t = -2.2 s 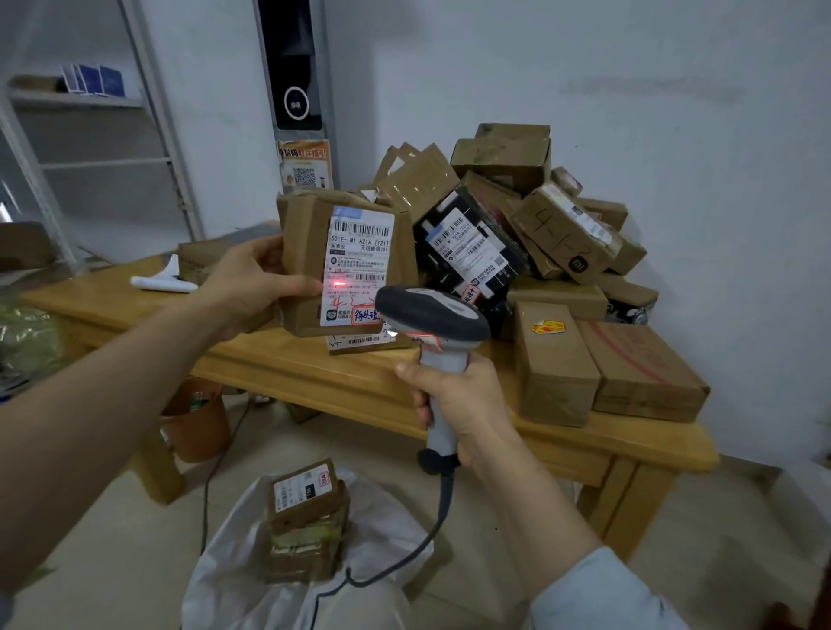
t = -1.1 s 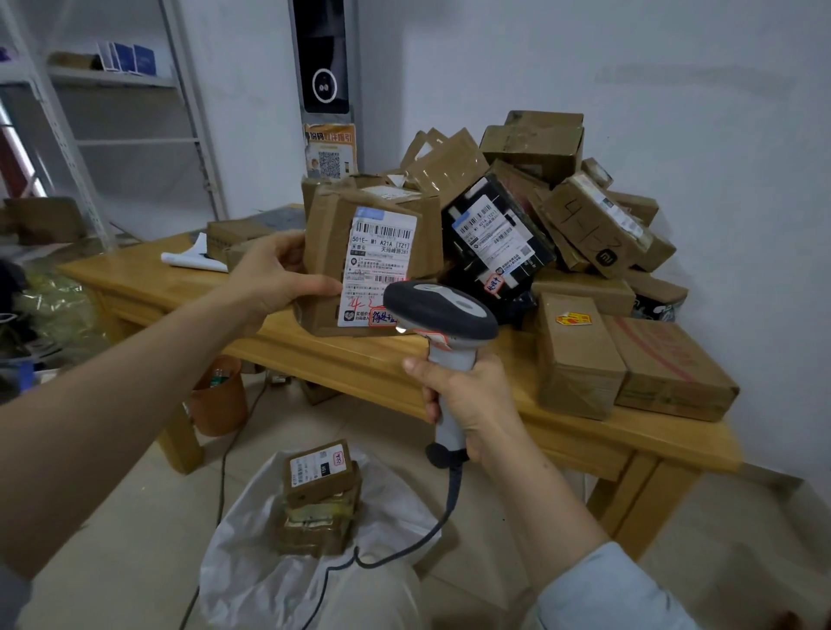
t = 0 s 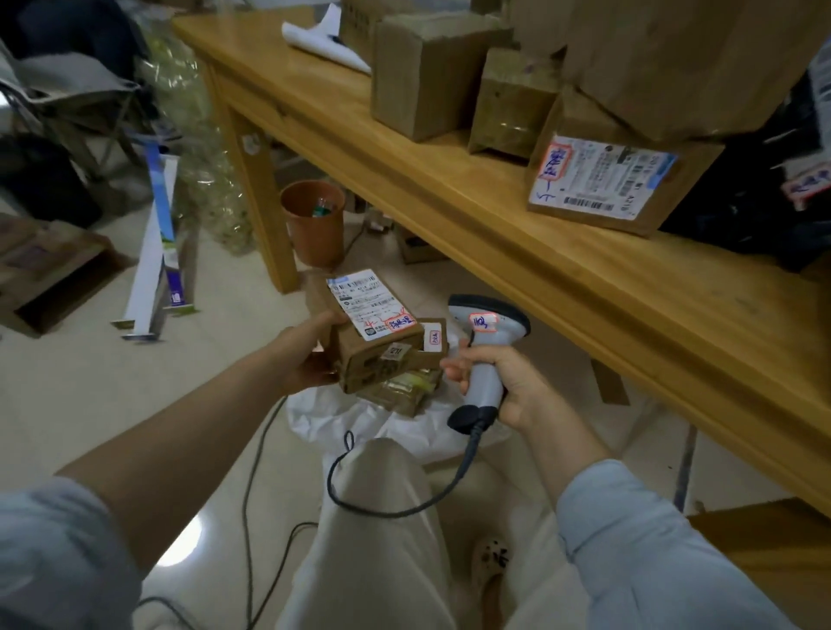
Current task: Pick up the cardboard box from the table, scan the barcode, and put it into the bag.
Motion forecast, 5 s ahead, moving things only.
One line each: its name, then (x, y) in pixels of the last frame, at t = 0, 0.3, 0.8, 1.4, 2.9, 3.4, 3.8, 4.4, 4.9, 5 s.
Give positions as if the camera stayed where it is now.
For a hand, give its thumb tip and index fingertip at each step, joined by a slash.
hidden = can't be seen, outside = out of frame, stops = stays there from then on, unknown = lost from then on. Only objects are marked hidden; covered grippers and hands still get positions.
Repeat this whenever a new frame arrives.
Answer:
handheld barcode scanner: (486, 340) (437, 357) (520, 396) (483, 411) (372, 335) (365, 344) (350, 342) (374, 358) (391, 349) (397, 346)
cardboard box with blue-cornered label: (367, 325) (344, 324) (351, 333) (385, 411) (339, 343) (342, 350) (333, 359) (357, 381) stops
white woven bag: (383, 418) (383, 418) (383, 418) (383, 418) (384, 384) (384, 386) (373, 386) (380, 385) (375, 378) (375, 378)
flat cardboard box labeled 15H: (431, 339) (431, 339) (431, 339) (431, 339) (431, 339) (431, 339) (431, 339) (431, 339) (400, 334) (400, 335)
left hand: (353, 317)/(341, 331) (328, 317)/(323, 328) (337, 324)/(324, 330) (367, 408)/(369, 413) (305, 364)/(322, 360) (310, 359)/(305, 362) (300, 353)/(297, 350) (314, 351)/(315, 356) (370, 394)/(376, 346) (368, 395)/(383, 350)
right hand: (450, 358)/(452, 355) (405, 365)/(401, 370) (479, 404)/(478, 406) (443, 402)/(446, 412) (334, 351)/(364, 344) (337, 363)/(367, 352) (330, 358)/(353, 355) (361, 367)/(375, 363) (377, 361)/(387, 354) (383, 358)/(393, 352)

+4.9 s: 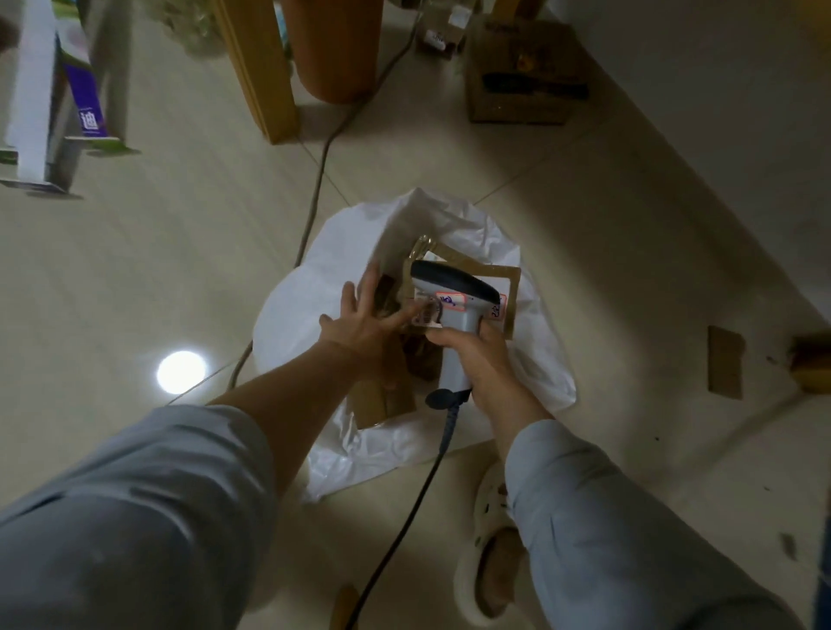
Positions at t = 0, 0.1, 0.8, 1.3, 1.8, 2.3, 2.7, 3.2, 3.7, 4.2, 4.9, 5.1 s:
handheld barcode scanner: (454, 312) (467, 310) (541, 388) (537, 400) (547, 375) (555, 353) (607, 263) (677, 294) (585, 397) (638, 449) hidden hidden
white woven bag: (409, 344) (409, 344) (409, 344) (421, 333) (451, 330) (460, 331) (450, 340) (438, 332) (374, 393) (393, 467) hidden hidden
flat cardboard box labeled 15H: (480, 292) (479, 292) (463, 301) (459, 303) (461, 310) (363, 363) (363, 363) (363, 363) (363, 363) (363, 363) (363, 363) hidden
left hand: (403, 383)/(426, 295) (399, 380)/(436, 303) (386, 378)/(429, 304) (378, 377)/(426, 305) (385, 370)/(409, 290) (328, 307)/(320, 312) (330, 218)/(307, 222) (169, 128)/(160, 150) (76, 340)/(82, 338) (240, 355)/(199, 278) unknown
right hand: (427, 335)/(444, 315) (439, 333)/(456, 314) (515, 385)/(512, 381) (517, 393)/(515, 393) (510, 377)/(520, 388) (525, 369)/(544, 368) (576, 293)/(610, 286) (624, 330)/(657, 323) (546, 441)/(559, 424) (575, 496)/(584, 469) unknown

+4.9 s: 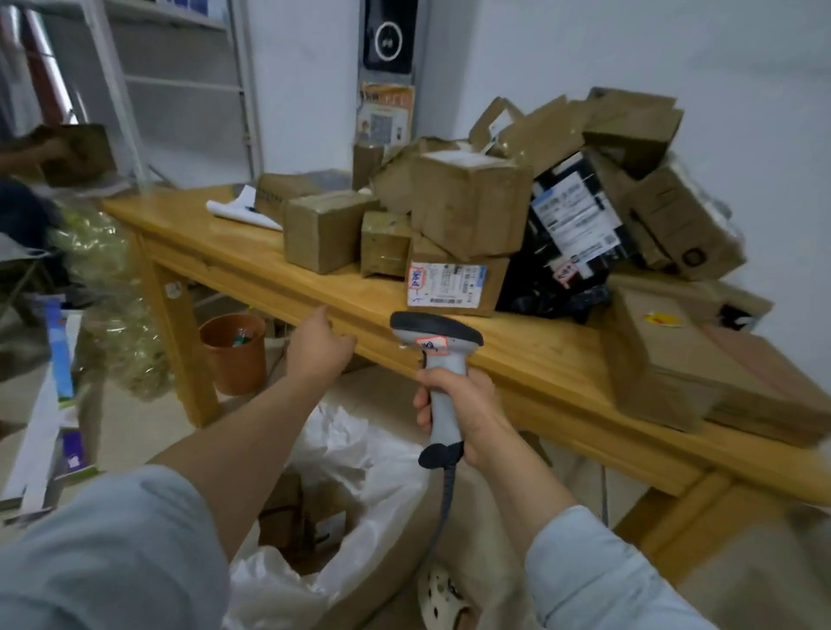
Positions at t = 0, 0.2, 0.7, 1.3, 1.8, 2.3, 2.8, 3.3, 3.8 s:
handheld barcode scanner: (440, 357) (520, 303) (588, 249) (578, 262) (534, 254) (474, 235) (438, 252) (451, 263) (396, 245)
cardboard box with long white label: (470, 201) (470, 201) (498, 217) (456, 193) (397, 196) (389, 221) (354, 250) (367, 260) (238, 197)
left hand: (354, 330)/(328, 303) (416, 266)/(385, 252) (562, 176)/(486, 115) (478, 126)/(423, 141) (421, 171)/(361, 146) (414, 285)/(329, 176) (324, 239)/(296, 218) (364, 265)/(350, 283) (268, 252)/(224, 230)
right hand: (417, 378)/(419, 383) (482, 322)/(486, 317) (541, 265)/(546, 260) (538, 275)/(541, 268) (494, 261)/(496, 260) (439, 249)/(437, 235) (402, 284)/(421, 255) (410, 283)/(425, 260) (345, 239)/(355, 240)

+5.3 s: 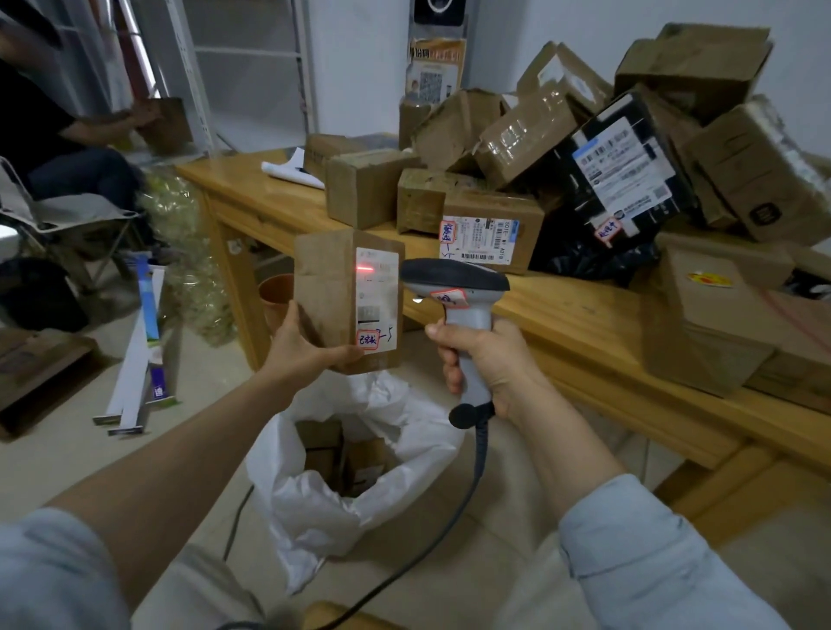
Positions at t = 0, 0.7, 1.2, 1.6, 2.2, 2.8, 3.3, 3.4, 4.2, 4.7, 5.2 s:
handheld barcode scanner: (462, 305) (418, 376) (432, 329) (529, 251) (554, 215) (541, 203) (483, 253) (474, 257) (461, 253) (450, 252) (420, 315)
cardboard box with long white label: (348, 300) (331, 412) (360, 476) stops
small cardboard box with blue-striped label: (490, 233) (490, 233) (490, 233) (490, 233) (487, 219) (456, 199) (402, 187) (394, 189) (378, 187) (364, 185) (304, 279)
left hand: (364, 349)/(317, 296) (340, 370)/(313, 400) (341, 298)/(332, 302) (438, 210)/(419, 206) (446, 226)/(443, 218) (420, 216)/(401, 203) (380, 198)/(347, 190) (369, 204)/(342, 190) (352, 204)/(320, 192) (340, 205)/(309, 194) (301, 305)/(294, 311)
right hand: (425, 329)/(439, 337) (393, 387)/(404, 398) (405, 354)/(410, 349) (492, 267)/(499, 263) (517, 226)/(523, 215) (501, 213)/(507, 204) (454, 274)/(459, 277) (446, 282)/(455, 285) (437, 284)/(446, 280) (425, 283)/(437, 279) (399, 345)/(407, 343)

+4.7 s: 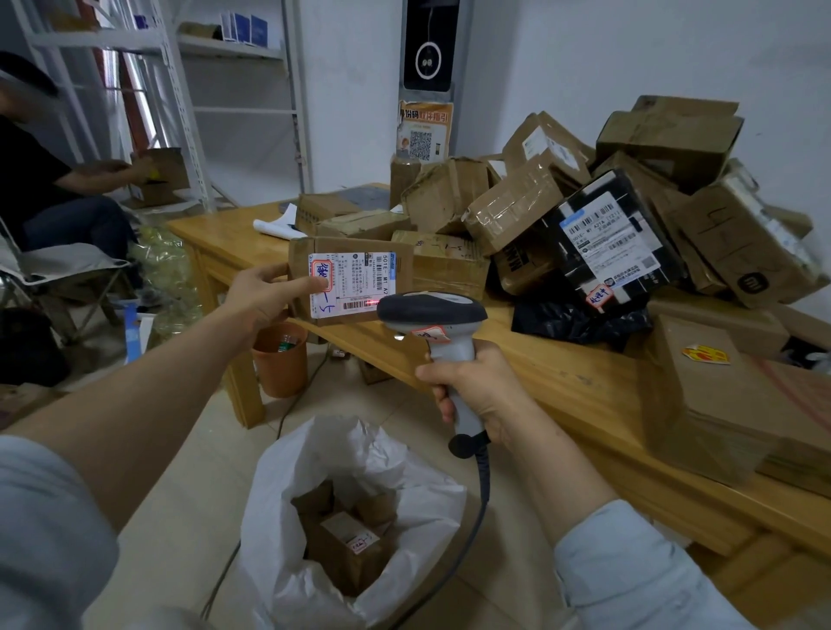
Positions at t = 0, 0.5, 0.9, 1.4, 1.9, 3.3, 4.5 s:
handheld barcode scanner: (441, 338) (411, 397) (429, 444) (459, 411) (679, 354) (706, 400) (465, 370)
small cardboard box with blue-striped label: (351, 279) (288, 365) (334, 474) (364, 486) stops
long cardboard box with yellow sticker: (708, 396) (708, 396) (708, 396) (708, 396) hidden (572, 348) (356, 347)
left hand: (328, 284)/(297, 268) (287, 382)/(280, 387) (335, 463)/(326, 478) (385, 384)/(362, 361) (570, 326)/(556, 315) (546, 344)/(526, 345) (387, 284)/(346, 263)
right hand: (415, 370)/(428, 367) (389, 432)/(398, 428) (408, 473)/(414, 473) (429, 443)/(436, 435) (626, 369)/(631, 374) (649, 398)/(657, 405) (442, 415)/(461, 398)

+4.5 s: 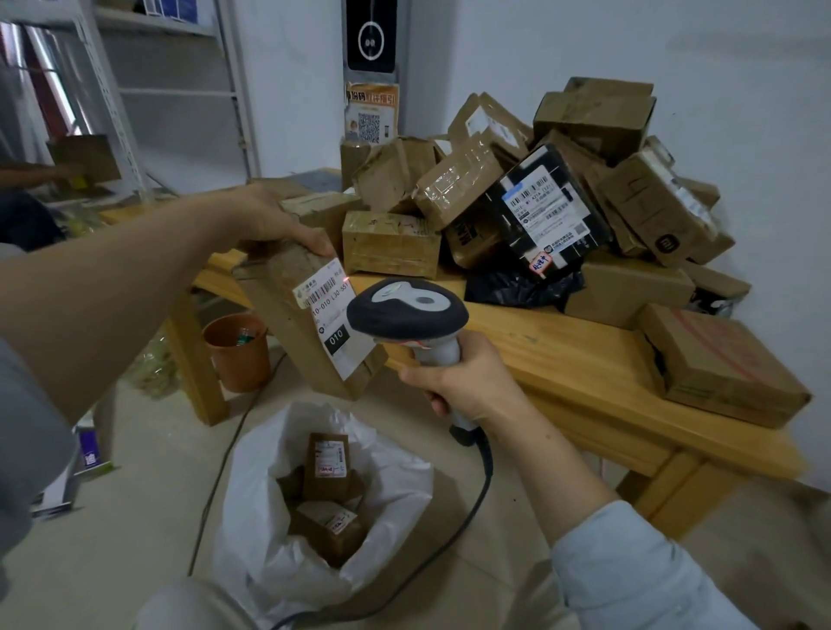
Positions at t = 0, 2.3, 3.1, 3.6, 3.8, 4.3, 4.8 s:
handheld barcode scanner: (418, 327) (367, 414) (498, 315) (622, 243) (604, 238) (566, 250) (521, 285)
long cardboard box with yellow sticker: (316, 316) (278, 470) (325, 469) stops
cardboard box with shiny tape: (458, 182) (458, 182) (458, 182) (470, 168) (463, 174) (425, 173) (409, 283)
left hand: (341, 253)/(300, 239) (274, 467)/(272, 471) (440, 296)/(428, 263) (503, 205)/(469, 146) (476, 223)/(427, 147) (445, 195)/(399, 186) (388, 318)/(380, 255)
right hand: (400, 369)/(416, 352) (350, 434)/(353, 432) (467, 323)/(473, 333) (576, 251)/(584, 255) (563, 248)/(567, 251) (527, 261)/(533, 261) (488, 283)/(489, 291)

